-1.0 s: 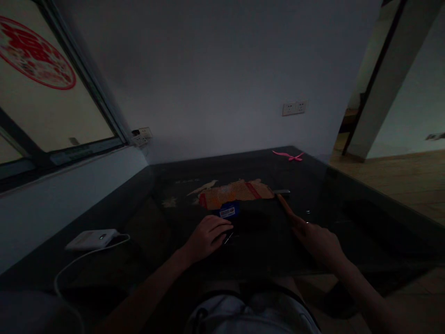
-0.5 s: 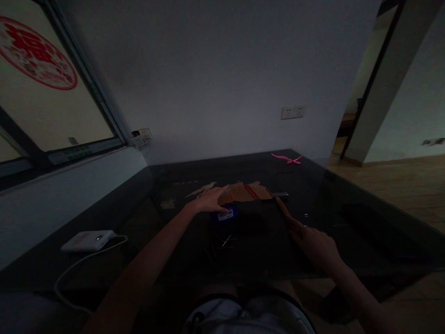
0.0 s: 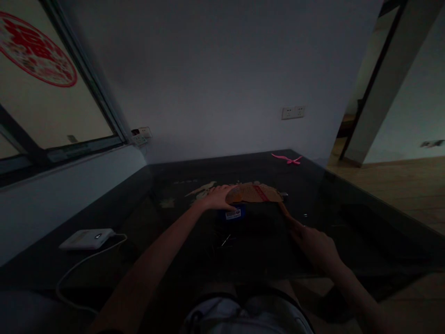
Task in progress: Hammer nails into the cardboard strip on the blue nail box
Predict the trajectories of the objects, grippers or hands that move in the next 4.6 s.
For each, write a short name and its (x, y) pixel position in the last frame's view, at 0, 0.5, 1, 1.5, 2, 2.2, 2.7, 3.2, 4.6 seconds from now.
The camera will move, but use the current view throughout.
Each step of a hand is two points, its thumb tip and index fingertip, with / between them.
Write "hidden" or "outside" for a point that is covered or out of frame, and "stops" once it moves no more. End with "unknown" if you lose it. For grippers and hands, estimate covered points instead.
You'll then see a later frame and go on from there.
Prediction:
left hand: (236, 212)/(238, 186) (247, 212)/(253, 182) (248, 205)/(252, 178) (248, 207)/(253, 182) (246, 192)/(244, 173) (219, 206)/(223, 202) (204, 253)/(207, 250) (200, 250)/(201, 252) (223, 187)/(221, 181)

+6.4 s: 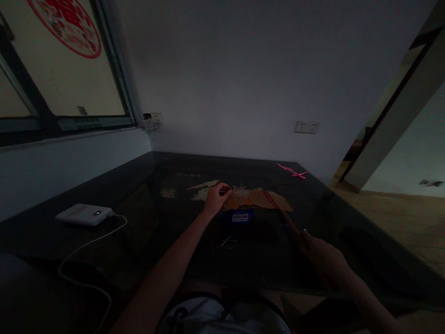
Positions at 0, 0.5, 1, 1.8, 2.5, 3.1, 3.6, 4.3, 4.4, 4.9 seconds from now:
wooden-handled hammer: (295, 229) (323, 229) (305, 216) (269, 190) (263, 201) (266, 196) (270, 196) (265, 205) (265, 201) (270, 204)
right hand: (298, 243)/(300, 243) (327, 243)/(317, 240) unknown

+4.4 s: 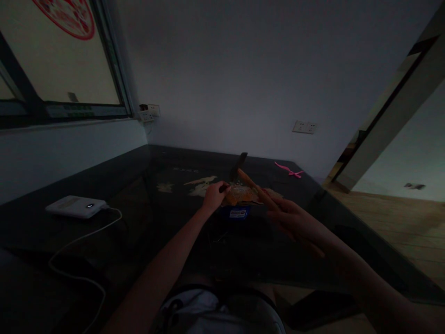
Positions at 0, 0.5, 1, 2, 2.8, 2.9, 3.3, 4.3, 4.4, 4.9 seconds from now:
wooden-handled hammer: (264, 198) (269, 202) (279, 205) (276, 208) (273, 209) (273, 209) (272, 209) (272, 193) (269, 196) (268, 196)
left hand: (229, 189)/(230, 189) (229, 189)/(230, 189) (215, 187)/(216, 185) (208, 238)/(212, 239) (233, 182)/(233, 181) (234, 183)/(233, 182) (233, 187)/(233, 186) stops
right hand: (266, 215)/(258, 200) (269, 218)/(262, 207) (277, 215)/(274, 213) (272, 218)/(269, 210) (268, 219)/(265, 212) (268, 220)/(265, 212) (268, 220)/(264, 212) (270, 207)/(262, 194) (269, 209)/(260, 194) (269, 210)/(259, 194)

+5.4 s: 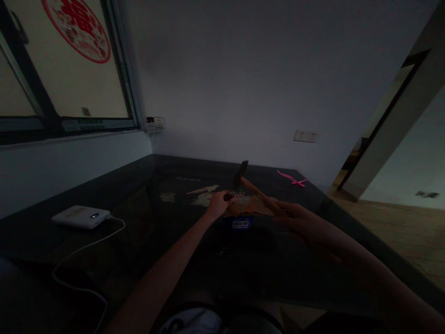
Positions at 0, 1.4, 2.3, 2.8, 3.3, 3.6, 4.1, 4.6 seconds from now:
wooden-handled hammer: (271, 205) (273, 208) (279, 206) (280, 210) (283, 211) stops
small metal nail: hidden hidden hidden hidden hidden hidden (236, 233) (238, 194)
left hand: (233, 200)/(234, 198) (233, 200)/(234, 199) (234, 200)/(235, 199) (228, 197)/(228, 191) (219, 234)/(221, 231) (218, 232)/(217, 231) (229, 234)/(233, 232) (239, 192)/(238, 191)
right hand: (272, 220)/(263, 203) (274, 226)/(264, 207) (278, 220)/(271, 205) (277, 221)/(272, 212) (280, 220)/(276, 211) (280, 220)/(277, 213) (280, 221)/(275, 211) (277, 222)/(273, 213)

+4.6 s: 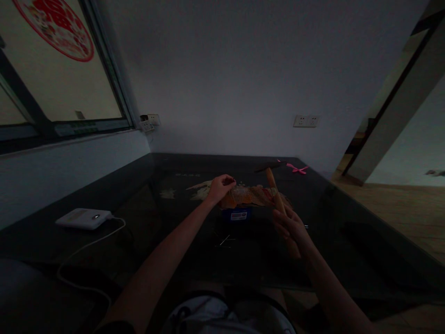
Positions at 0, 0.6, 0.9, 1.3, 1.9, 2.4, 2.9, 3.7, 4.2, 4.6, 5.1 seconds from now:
wooden-handled hammer: (279, 202) (273, 202) (271, 202) (272, 194) (269, 198) (271, 198) (266, 197) (267, 197) (269, 197) (274, 201) (292, 213)
left hand: (235, 184)/(234, 183) (234, 190)/(234, 189) (235, 191)/(234, 189) (234, 192)/(233, 190) (233, 193)/(232, 191) (233, 194)/(233, 191) (231, 192)/(231, 189) (231, 192)/(231, 191) (231, 192)/(231, 189) (229, 191)/(230, 188) (221, 215)/(224, 214)
right hand: (274, 211)/(270, 203) (270, 213)/(267, 204) (268, 213)/(264, 203) (270, 208)/(262, 192) (272, 213)/(260, 194) (272, 212)/(263, 193) (266, 212)/(258, 195) (266, 212)/(257, 199) (269, 213)/(260, 194) (274, 216)/(265, 201) (294, 233)/(285, 216)

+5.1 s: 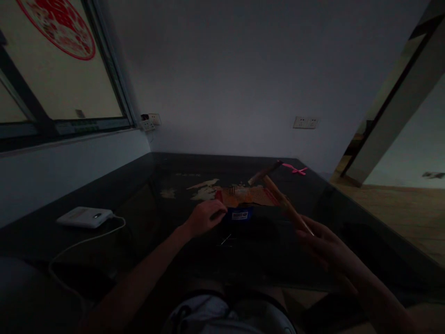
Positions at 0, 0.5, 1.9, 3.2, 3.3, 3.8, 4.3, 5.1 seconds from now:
wooden-handled hammer: (293, 213) (310, 242) (314, 248) (274, 201) (274, 200) (278, 199) (278, 200) (285, 210)
left hand: (223, 214)/(226, 213) (220, 229)/(222, 230) (239, 189)/(239, 188) (237, 193)/(237, 190) (237, 193)/(237, 190) (238, 193)/(237, 191) (238, 193)/(238, 191) (221, 234)/(226, 232)
right hand: (295, 232)/(286, 216) (311, 261)/(305, 242) (313, 265)/(306, 248) (276, 215)/(265, 194) (276, 214)/(265, 195) (277, 214)/(267, 193) (280, 216)/(270, 195) (283, 222)/(279, 215)

